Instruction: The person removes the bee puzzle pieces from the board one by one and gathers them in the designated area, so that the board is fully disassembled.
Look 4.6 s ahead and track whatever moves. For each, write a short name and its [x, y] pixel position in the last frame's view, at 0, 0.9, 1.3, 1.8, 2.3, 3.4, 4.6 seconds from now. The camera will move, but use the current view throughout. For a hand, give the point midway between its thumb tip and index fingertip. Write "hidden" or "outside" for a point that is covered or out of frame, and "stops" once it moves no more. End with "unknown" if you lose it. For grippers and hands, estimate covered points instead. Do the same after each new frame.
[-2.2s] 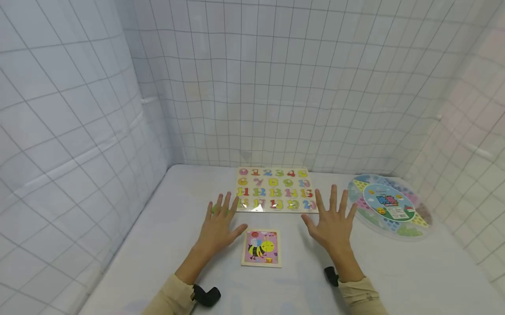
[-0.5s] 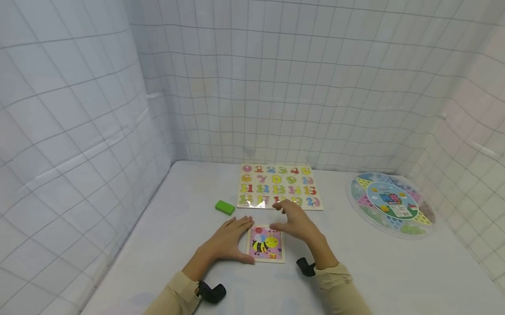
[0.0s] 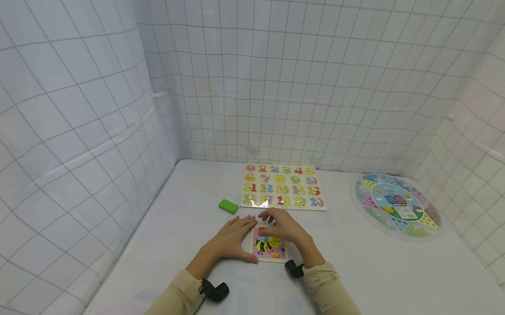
pink jigsaw corner piece with red mark: [260, 232] [261, 232] [262, 231] [261, 231] [262, 229] [292, 228] [298, 230]
right hand: [251, 226] [251, 233] [250, 232] [251, 231] [252, 230] [283, 228] [291, 229]

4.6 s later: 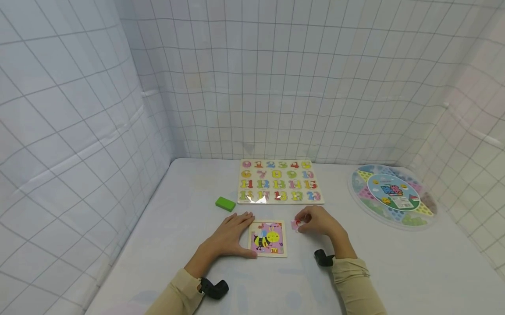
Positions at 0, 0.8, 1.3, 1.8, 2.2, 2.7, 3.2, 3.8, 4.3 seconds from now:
pink jigsaw edge piece with wing tip: [267, 227] [267, 227] [267, 227] [267, 227] [267, 227] [266, 226] [266, 226] [278, 224] [301, 224]
right hand: [289, 224] [269, 226] [258, 227] [258, 228] [257, 228] [257, 228] [258, 228] [270, 225] [291, 225]

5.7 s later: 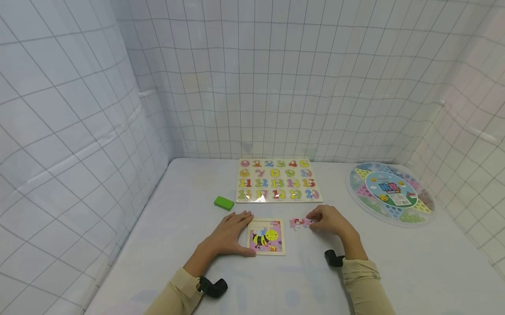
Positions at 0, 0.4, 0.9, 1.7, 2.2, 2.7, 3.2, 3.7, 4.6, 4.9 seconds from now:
pink jigsaw corner piece with bee antennae: [276, 226] [276, 226] [276, 226] [276, 226] [277, 226] [277, 227] [277, 226] [277, 225] [287, 225] [295, 224]
right hand: [300, 222] [300, 223] [294, 222] [267, 228] [266, 228] [267, 227] [267, 227] [268, 226] [279, 225] [287, 224]

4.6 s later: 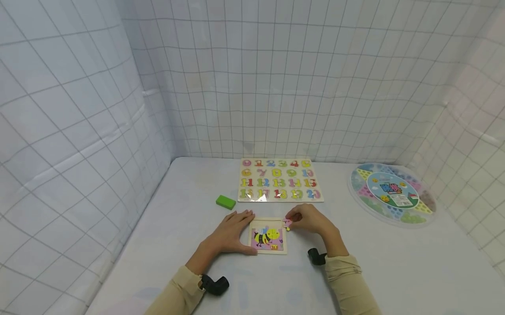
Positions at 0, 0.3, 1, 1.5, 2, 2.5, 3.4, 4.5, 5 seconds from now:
pink jigsaw corner piece with bee antennae: [288, 224] [296, 224] [317, 220] [322, 223] [321, 222] [320, 221] hidden [321, 222] [321, 222]
right hand: [280, 224] [288, 223] [310, 219] [314, 221] [313, 221] [312, 219] [295, 221] [250, 232] [248, 235]

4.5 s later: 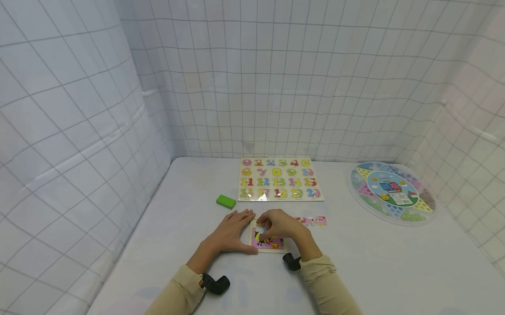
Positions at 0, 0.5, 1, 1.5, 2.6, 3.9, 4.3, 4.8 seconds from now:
jigsaw edge piece with bee tail: [258, 234] [258, 233] [259, 233] [259, 233] [260, 231] [296, 233] stops
right hand: [251, 232] [248, 235] [248, 235] [248, 234] [250, 232] [287, 233] stops

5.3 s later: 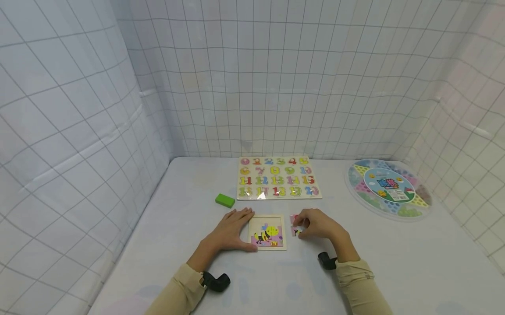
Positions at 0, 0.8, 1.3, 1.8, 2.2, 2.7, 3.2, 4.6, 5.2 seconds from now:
jigsaw piece with bee stripes and blue wing: [267, 233] [267, 233] [267, 231] [267, 231] [266, 230] [266, 231] [267, 227] [285, 228] [307, 228]
right hand: [289, 232] [268, 229] [258, 230] [258, 231] [259, 231] [259, 231] [260, 228] [278, 228] [300, 228]

